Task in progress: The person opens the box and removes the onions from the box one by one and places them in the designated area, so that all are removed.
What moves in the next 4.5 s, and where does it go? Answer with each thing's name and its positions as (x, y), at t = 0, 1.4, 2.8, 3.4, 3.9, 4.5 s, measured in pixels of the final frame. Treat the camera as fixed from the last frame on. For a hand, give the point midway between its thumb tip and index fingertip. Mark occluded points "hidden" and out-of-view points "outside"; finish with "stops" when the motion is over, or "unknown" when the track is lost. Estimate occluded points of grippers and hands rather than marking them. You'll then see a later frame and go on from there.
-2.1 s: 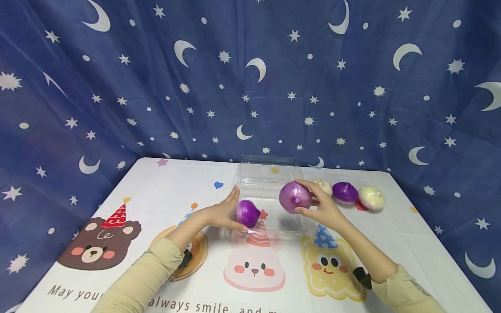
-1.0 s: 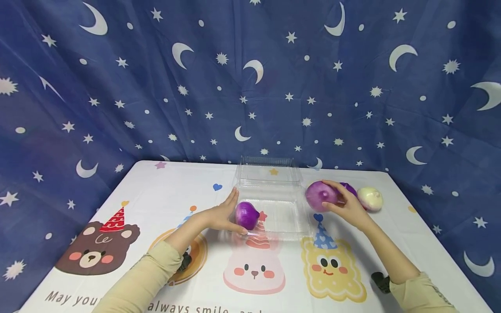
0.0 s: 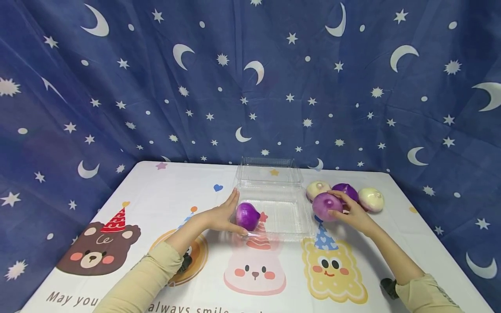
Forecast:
right hand: (328, 202) (325, 209) (331, 199) (322, 200) (298, 207) (271, 210)

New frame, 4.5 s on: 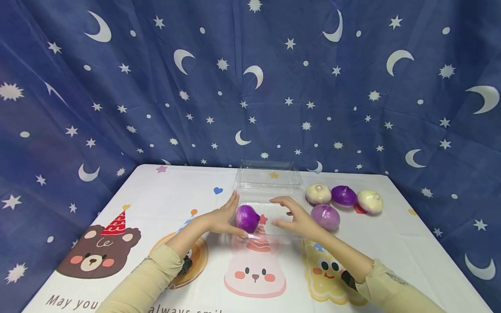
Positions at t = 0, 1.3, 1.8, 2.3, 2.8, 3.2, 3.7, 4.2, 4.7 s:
dark purple onion: (248, 218) (248, 218) (248, 218) (255, 215) (265, 208) (277, 203) (301, 194) (331, 194) (348, 202)
right hand: (270, 211) (247, 213) (245, 215) (251, 211) (262, 204) (277, 199) (302, 190) (331, 191) (347, 200)

